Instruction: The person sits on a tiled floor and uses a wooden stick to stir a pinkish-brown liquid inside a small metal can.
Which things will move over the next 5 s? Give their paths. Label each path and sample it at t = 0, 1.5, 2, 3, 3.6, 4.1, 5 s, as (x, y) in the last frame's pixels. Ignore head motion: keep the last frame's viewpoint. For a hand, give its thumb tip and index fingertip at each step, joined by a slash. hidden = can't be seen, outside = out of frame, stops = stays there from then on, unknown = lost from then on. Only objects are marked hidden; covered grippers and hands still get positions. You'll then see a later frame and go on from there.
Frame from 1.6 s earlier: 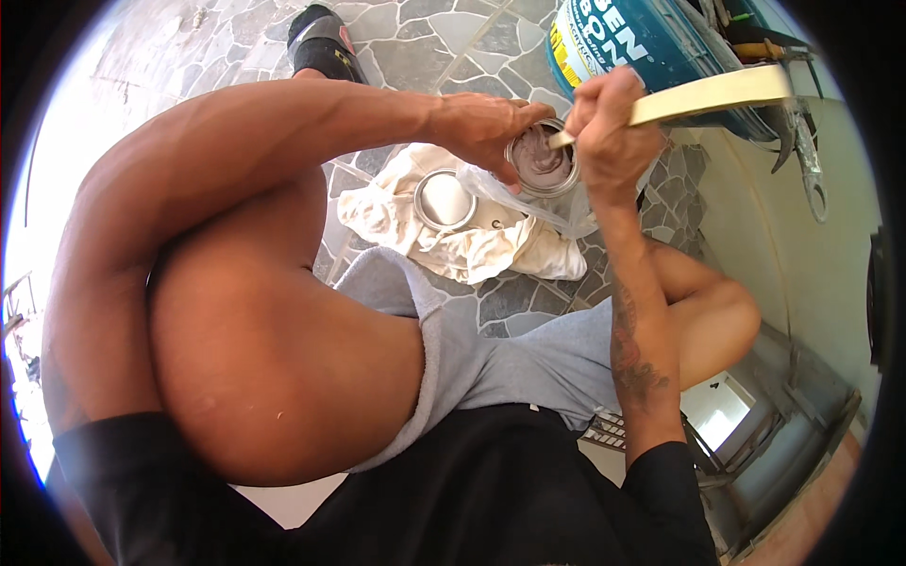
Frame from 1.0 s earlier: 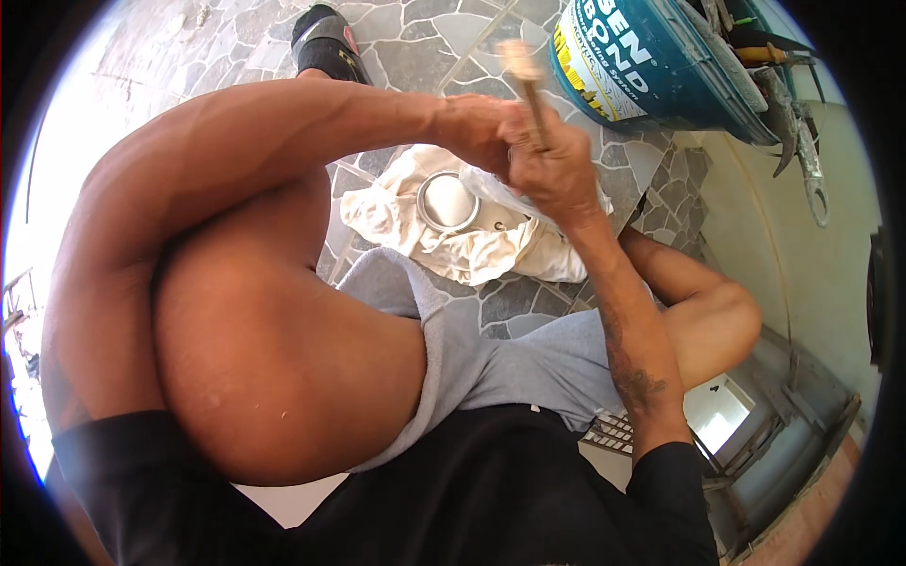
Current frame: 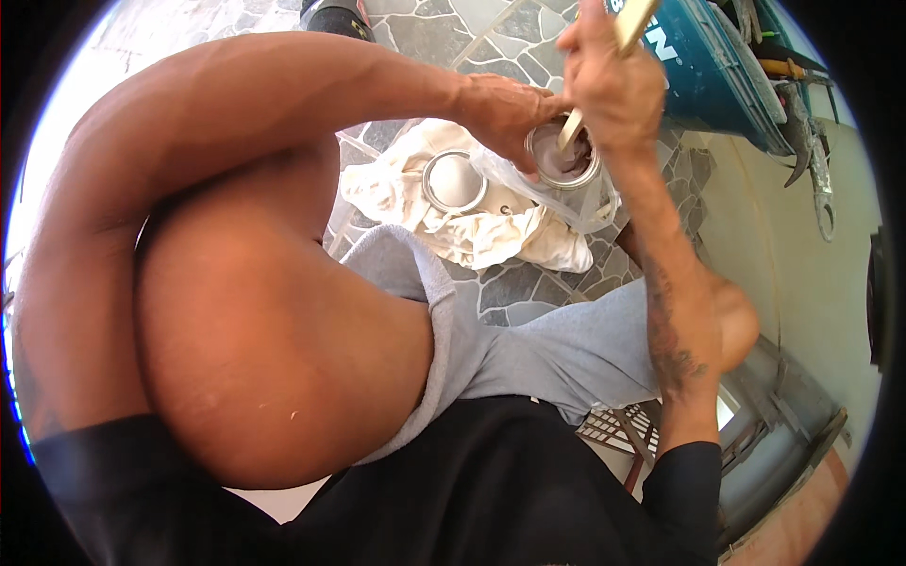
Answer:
wooden stirring stick: (609, 59) (710, 116) (632, 71) (620, 64) (595, 45) (637, 270) (616, 236)
left hand: (523, 179)/(565, 122) (537, 181)/(581, 111) (527, 185)/(566, 128) (538, 182)/(584, 120) (539, 177)/(586, 127) (523, 171)/(578, 113) (520, 154)/(575, 123)
right hand: (573, 8)/(562, 38) (660, 82)/(647, 86) (559, 82)/(548, 84) outside/(593, 31) (526, 57)/(527, 44) (597, 208)/(597, 180) (621, 239)/(612, 194)

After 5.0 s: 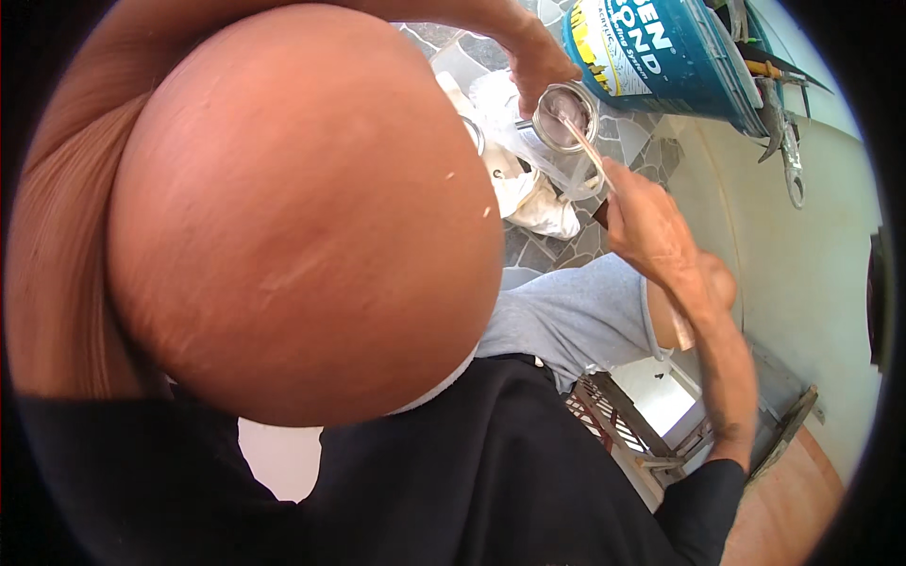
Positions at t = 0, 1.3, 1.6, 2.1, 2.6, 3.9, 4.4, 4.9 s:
wooden stirring stick: (612, 191) (700, 118) (677, 91) (642, 44) (678, 111) (662, 58) (593, 69) (634, 76)
left hand: (515, 117)/(566, 94) (511, 129)/(579, 94) (512, 133)/(571, 95) (512, 133)/(556, 104) (513, 141)/(568, 97) (528, 135)/(587, 97) (516, 135)/(569, 97) (526, 137)/(580, 94)
right hand: (616, 194)/(608, 152) (657, 102)/(632, 99) (673, 76)/(621, 75) (596, 26)/(581, 44) (638, 84)/(617, 92) (620, 35)/(602, 49) outside/(571, 17) (683, 25)/(655, 26)

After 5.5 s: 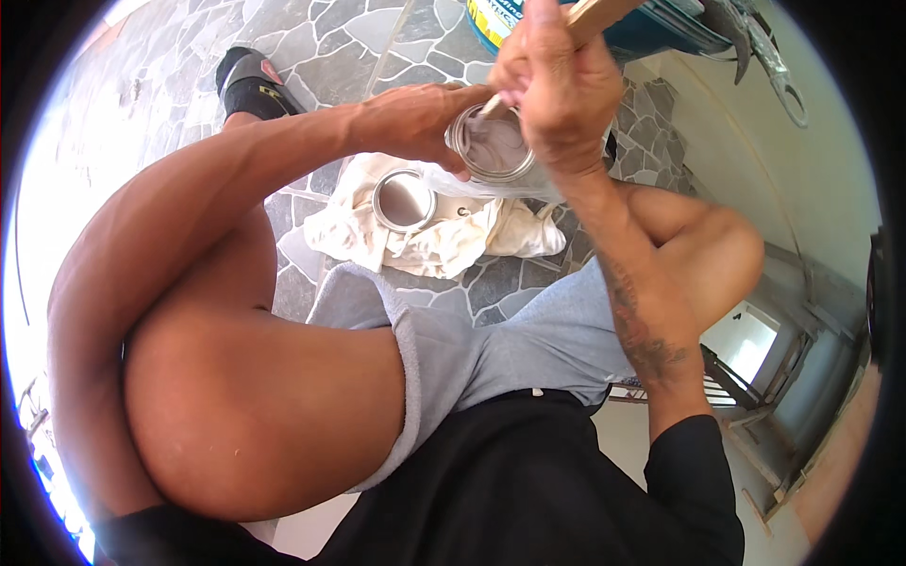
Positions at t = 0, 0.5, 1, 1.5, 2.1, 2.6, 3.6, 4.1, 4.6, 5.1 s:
wooden stirring stick: (566, 34) (594, 62) (611, 85) (615, 86) (598, 221) (628, 264) (645, 229) (631, 223) (638, 220) (653, 221)
small metal paint can: (495, 143) (492, 141) (494, 139) (494, 140) (494, 137) (484, 134) (475, 124) stops
left hand: (458, 171)/(497, 98) (458, 174)/(492, 100) (464, 171)/(498, 94) (462, 169)/(498, 92) (456, 166)/(507, 91) (444, 158)/(495, 87) (434, 150)/(479, 77) (437, 153)/(493, 80) (436, 137)/(505, 74) (431, 145)/(517, 73)
right hand: (535, 7)/(522, 48) (542, 38)/(535, 84) (538, 69)/(527, 100) (541, 70)/(532, 108) (523, 164)/(523, 158) (573, 183)/(565, 173) (575, 185)/(556, 176) (561, 174)/(545, 155) (574, 176)/(556, 165) (589, 177)/(566, 166)

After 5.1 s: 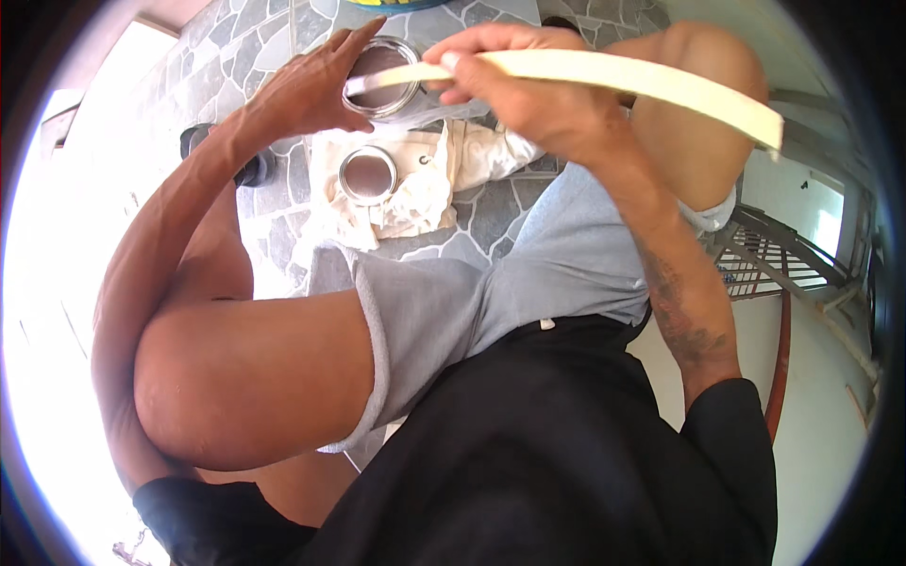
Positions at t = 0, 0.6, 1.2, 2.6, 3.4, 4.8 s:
wooden stirring stick: (569, 67) (570, 66) (528, 101) (488, 117) (535, 97) (512, 105)
small metal paint can: (381, 78) (379, 67) (381, 66) (364, 61) (364, 60) (347, 71)
left hand: (357, 118)/(384, 17) (343, 95)/(398, 4) (363, 97)/(395, 4) (347, 99)/(350, 20) (352, 91)/(347, 16) (315, 106)/(308, 24)
right hand: (452, 63)/(433, 68) (447, 58)/(438, 59) (430, 91)/(420, 88) (391, 92)/(400, 79) (393, 69)/(395, 62) (349, 77)/(374, 63)

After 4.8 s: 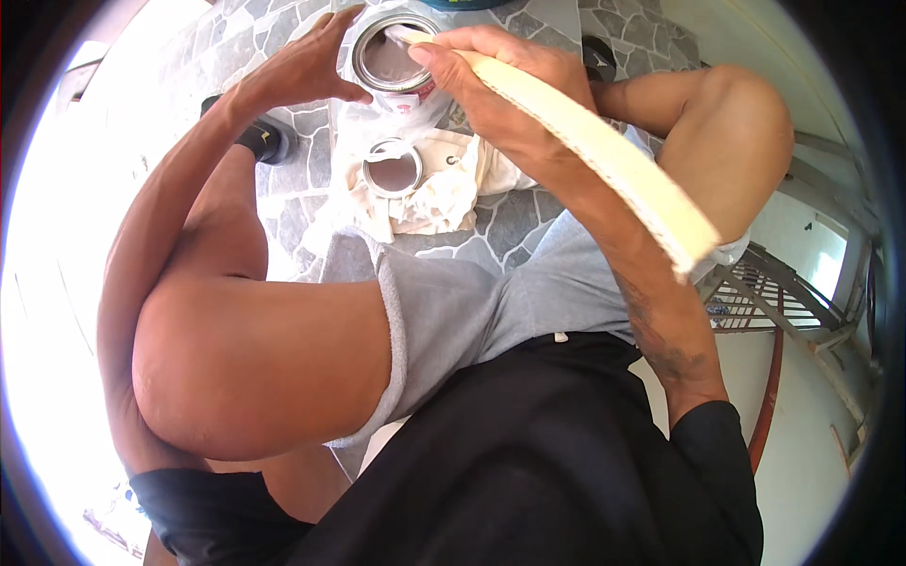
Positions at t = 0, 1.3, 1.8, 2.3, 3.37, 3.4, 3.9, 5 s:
wooden stirring stick: (569, 125) (520, 142) (526, 135) (501, 140) (544, 132) (542, 131) (546, 138) (531, 97)
small metal paint can: (396, 59) (413, 56) (414, 56) (418, 53) (405, 47) (406, 47) (405, 48) (405, 40)
left hand: (359, 88)/(366, 5) (387, 98)/(393, 23) (391, 87)/(407, 21) (392, 83)/(401, 20) (395, 88)/(381, 12) (395, 88)/(381, 12) (397, 84)/(375, 19) (411, 82)/(370, 12)
right hand: (416, 64)/(440, 56) (412, 110)/(440, 75) (431, 107)/(449, 79) (422, 114)/(444, 81) (447, 88)/(449, 66) (449, 84)/(450, 62) (460, 83)/(455, 69) (454, 59)/(450, 50)

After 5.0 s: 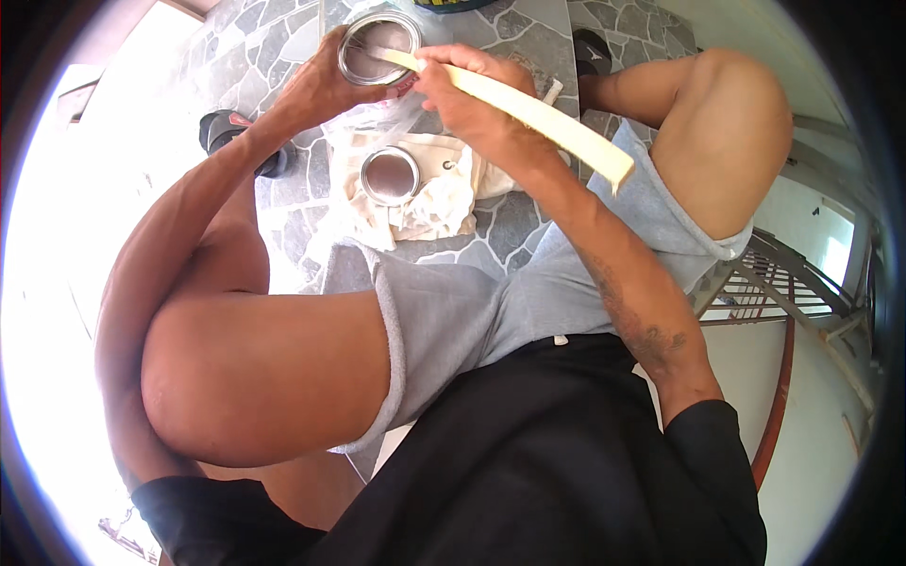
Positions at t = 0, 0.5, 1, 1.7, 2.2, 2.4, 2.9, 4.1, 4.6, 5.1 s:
wooden stirring stick: (507, 100) (541, 90) (526, 100) (540, 74) (552, 48) (510, 62) (542, 48) (523, 130) (484, 146) (505, 127)
left hand: (390, 94)/(344, 27) (371, 93)/(364, 17) (365, 96)/(365, 11) (366, 91)/(328, 23) (364, 91)/(338, 26) (367, 91)/(342, 25) (359, 76)/(357, 5) (346, 106)/(348, 20) stops
right hand: (423, 70)/(420, 61) (420, 56)/(419, 49) (430, 66)/(424, 64) (427, 45)/(419, 39) (439, 42)/(425, 50) (411, 48)/(409, 44) (422, 36)/(410, 33) (394, 88)/(414, 85) (393, 107)/(397, 84) (400, 84)/(396, 76)

